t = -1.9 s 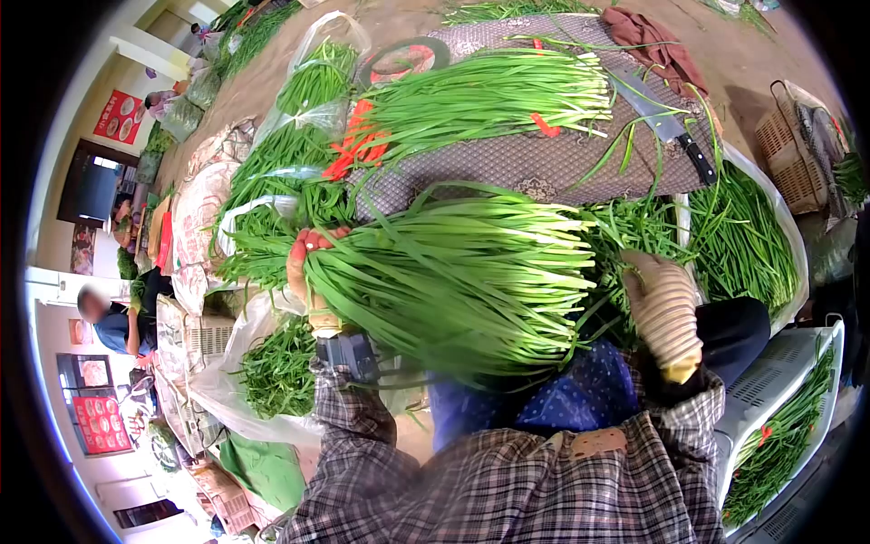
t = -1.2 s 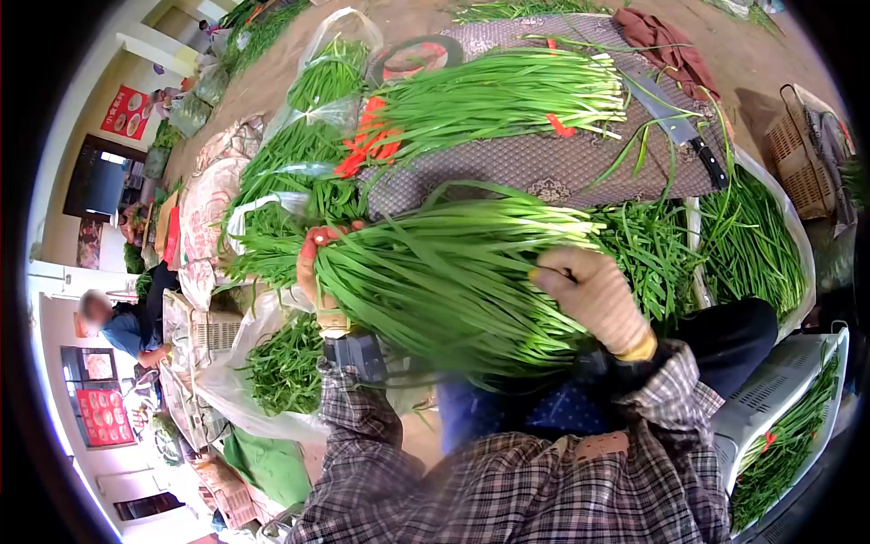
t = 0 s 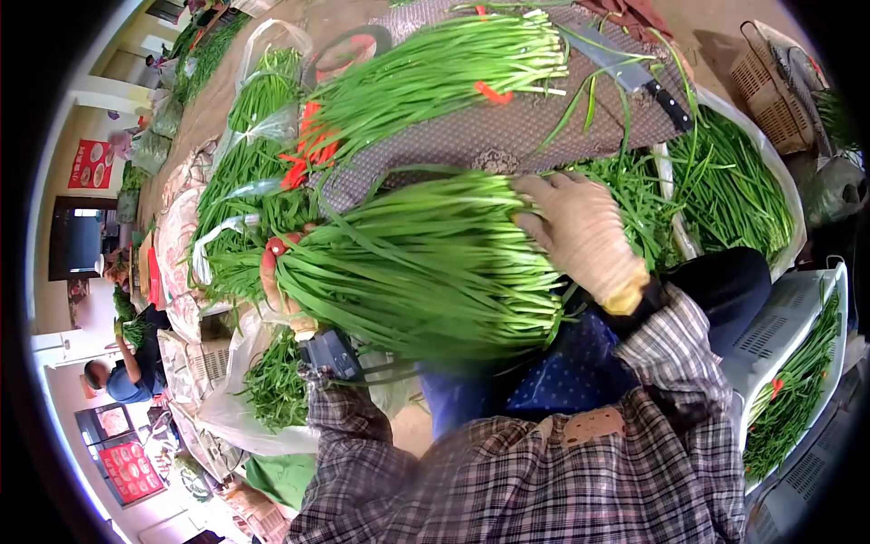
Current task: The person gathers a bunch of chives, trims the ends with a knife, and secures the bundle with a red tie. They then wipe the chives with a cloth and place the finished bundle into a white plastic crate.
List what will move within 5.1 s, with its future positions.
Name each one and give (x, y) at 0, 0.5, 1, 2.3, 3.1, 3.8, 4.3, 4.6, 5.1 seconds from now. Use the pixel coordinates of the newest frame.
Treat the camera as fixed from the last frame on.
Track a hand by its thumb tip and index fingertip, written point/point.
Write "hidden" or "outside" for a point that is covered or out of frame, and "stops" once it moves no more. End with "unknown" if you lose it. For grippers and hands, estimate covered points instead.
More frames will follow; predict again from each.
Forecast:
large untied bunch of green chives: (415, 265) (417, 270) (418, 260) (418, 258) (414, 262) (363, 105) outside outside outside
left hand: (263, 255)/(280, 239) (257, 257)/(274, 243) (255, 250)/(275, 241) (279, 264)/(290, 253) (270, 252)/(284, 247) outside unknown
right hand: (526, 211)/(528, 182) (554, 208)/(552, 195) (525, 222)/(526, 227) (522, 181)/(523, 183) (565, 199)/(544, 178) (561, 210)/(524, 195) (584, 199)/(677, 90) (606, 35)/outside (682, 161)/(675, 155)

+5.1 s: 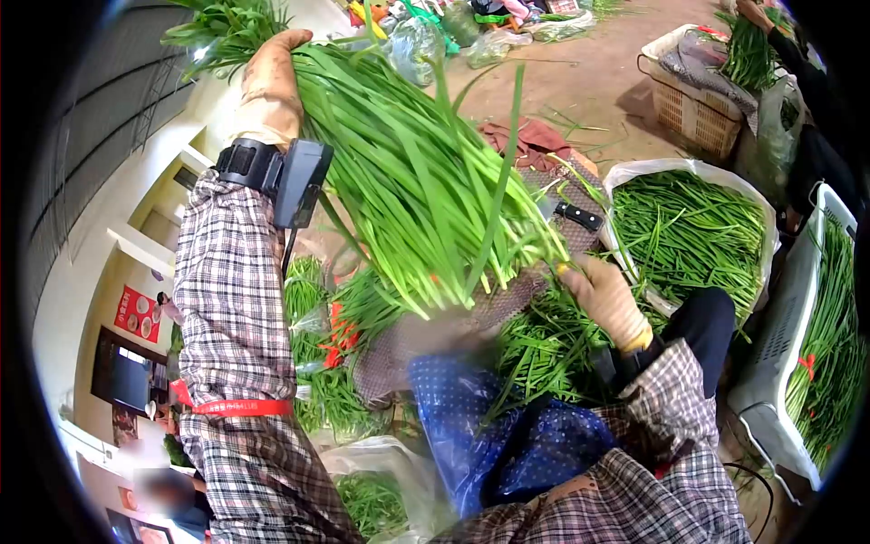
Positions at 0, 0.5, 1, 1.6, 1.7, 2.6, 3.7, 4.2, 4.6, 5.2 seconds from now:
large untied bunch of green chives: (401, 163) (374, 167) (356, 188) (352, 203) (358, 204) (416, 160) (424, 135) (431, 137) (420, 132) (409, 133)
left hand: (301, 25)/(307, 32) (270, 51)/(278, 56) (246, 76)/(258, 74) (243, 88)/(257, 85) (249, 87)/(263, 84) (289, 95)/(288, 70) (293, 20)/(303, 33) (290, 69)/(286, 30) (299, 82)/(276, 42) (273, 28)/(285, 40)
right hand: (558, 273)/(560, 269) (529, 343)/(541, 285) (534, 334)/(537, 326) (527, 348)/(539, 316) (508, 349)/(522, 307) (464, 320)/(446, 313) (528, 240)/(510, 228) (514, 340)/(519, 297) (529, 293)/(520, 283) (540, 250)/(535, 227)

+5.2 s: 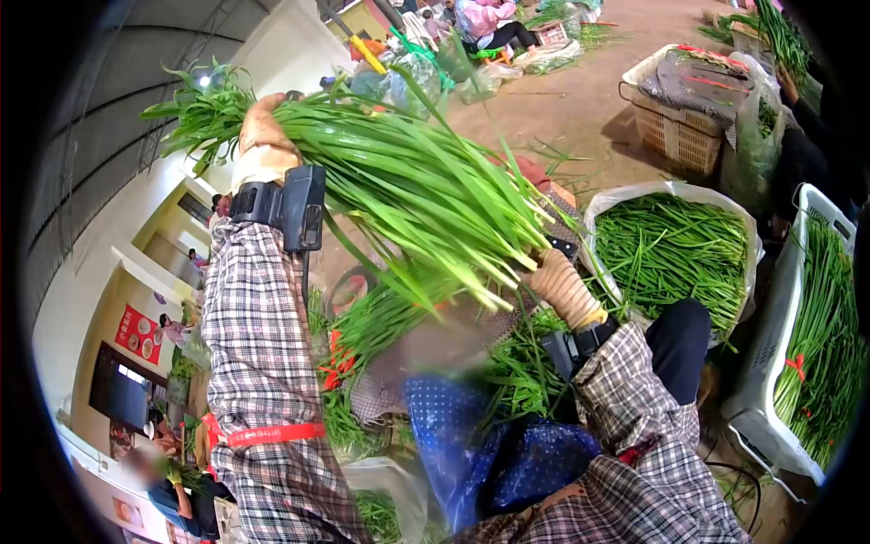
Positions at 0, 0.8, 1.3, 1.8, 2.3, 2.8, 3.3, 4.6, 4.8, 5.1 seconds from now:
large untied bunch of green chives: (394, 177) (378, 207) (377, 206) (384, 224) (378, 224) (374, 228) (378, 231) (347, 258) (345, 260) (344, 266)
left hand: (278, 84)/(288, 93) (281, 113)/(291, 122) (283, 137)/(285, 125) (280, 133)/(290, 146) (279, 136)/(293, 142) (277, 143)/(293, 145) (284, 138)/(300, 142) (248, 174)/(261, 173) (251, 177)/(264, 173) (248, 182)/(262, 181)
right hand: (516, 277)/(512, 256) (486, 280)/(473, 261) (555, 365)/(561, 351) (480, 391)/(469, 376) (481, 308)/(481, 296) (494, 310)/(494, 301) (493, 304)/(512, 304) (536, 381)/(541, 357) (480, 290)/(483, 273) (535, 313)/(538, 304)

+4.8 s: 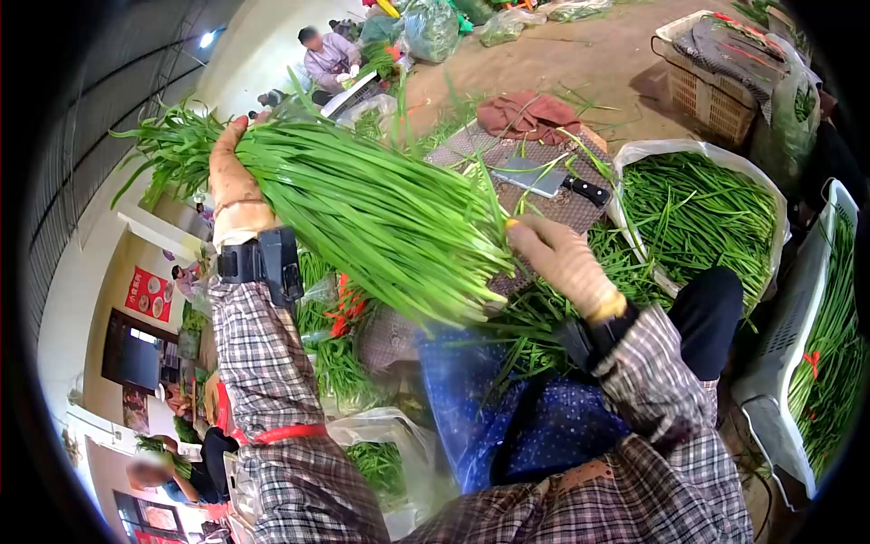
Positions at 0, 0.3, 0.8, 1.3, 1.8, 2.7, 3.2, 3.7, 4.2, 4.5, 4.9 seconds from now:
large untied bunch of green chives: (356, 204) (355, 211) (360, 215) (362, 218) (351, 230) (335, 241) (345, 251) (358, 257) (350, 246) (358, 247) (359, 245)
left hand: (245, 118)/(260, 112) (241, 123)/(257, 120) (247, 126)/(267, 116) (245, 126)/(264, 123) (230, 151)/(247, 143) (213, 174)/(230, 169) (219, 167)/(234, 162) (237, 168)/(253, 162) (230, 163)/(244, 162) (231, 160)/(247, 155) (240, 161)/(255, 163)
right hand: (513, 242)/(515, 222) (565, 269)/(568, 259) (498, 281)/(496, 292) (513, 256)/(505, 267) (550, 312)/(557, 289) (549, 321)/(543, 302) (488, 281)/(481, 263) (506, 331)/(517, 322) (505, 315)/(512, 305) (491, 277)/(489, 264) (477, 272)/(477, 279)

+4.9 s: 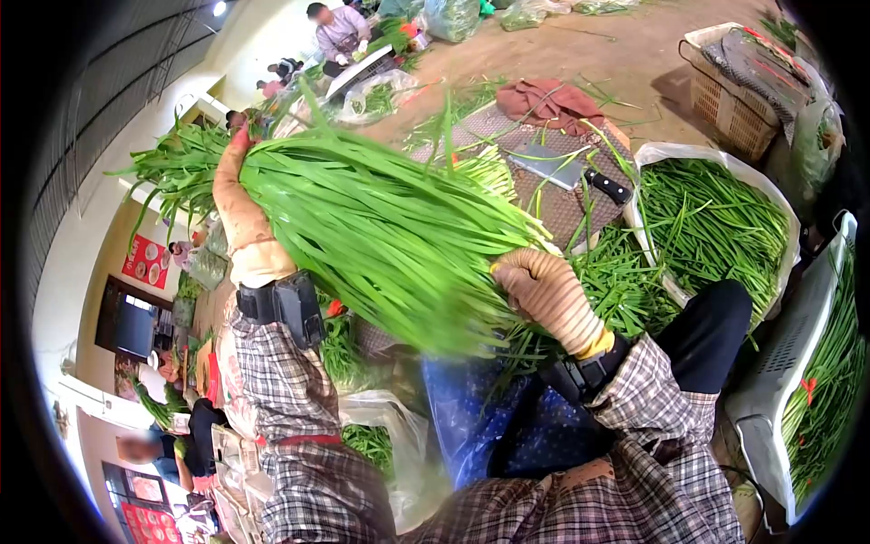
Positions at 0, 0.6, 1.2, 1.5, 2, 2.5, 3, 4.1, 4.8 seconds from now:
large untied bunch of green chives: (374, 231) (357, 232) (351, 239) (355, 238) (357, 244) (348, 239) (328, 261) (322, 282) (343, 194)
left hand: (245, 131)/(261, 134) (226, 145)/(238, 147) (210, 162)/(222, 166) (219, 153)/(229, 156) (224, 159)/(233, 165) (202, 178)/(211, 167) (162, 213)/(173, 200) (164, 226)/(178, 219) (219, 114)/(237, 106)
right hand: (499, 268)/(497, 275) (509, 285)/(513, 278) (566, 326)/(575, 317) (509, 245)/(510, 223) (537, 255)/(531, 258) (506, 288)/(504, 275) (494, 263)/(499, 251) (558, 265)/(544, 218) (540, 336)/(527, 325)

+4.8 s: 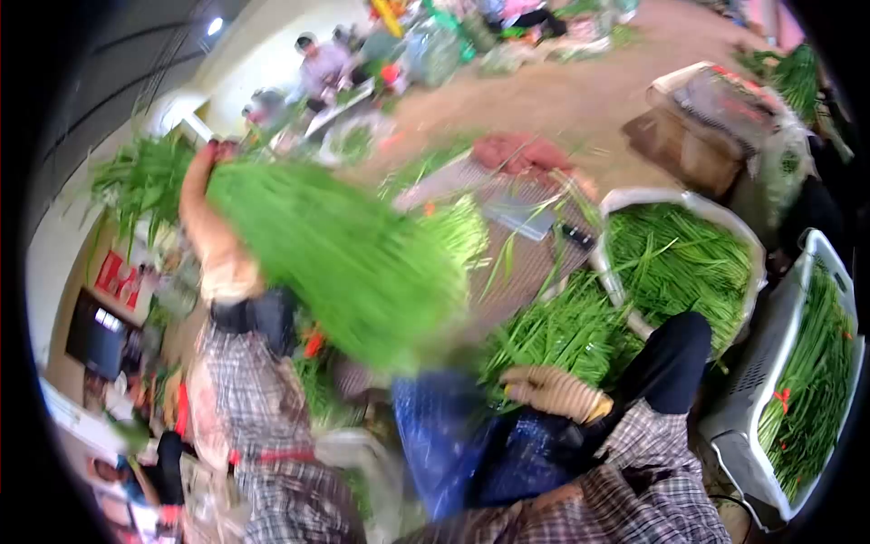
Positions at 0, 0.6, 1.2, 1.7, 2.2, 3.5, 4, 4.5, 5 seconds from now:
large untied bunch of green chives: (326, 252) (353, 290) (404, 424) (425, 415) (431, 414) (393, 240) (389, 253) stops
left hand: (206, 156)/(224, 150) (274, 263)/(277, 238) (338, 519)/(349, 494) (422, 363)/(425, 346) (451, 413)/(444, 367) (441, 253)/(434, 207) (440, 260)/(429, 213) stops
right hand: (513, 386)/(500, 375) (511, 296)/(442, 316) (472, 341)/(444, 341) (470, 345)/(446, 344) (441, 376)/(435, 349) (413, 257)/(410, 255) (491, 230)/(500, 230) (542, 370)/(539, 367) (503, 298)/(498, 284)

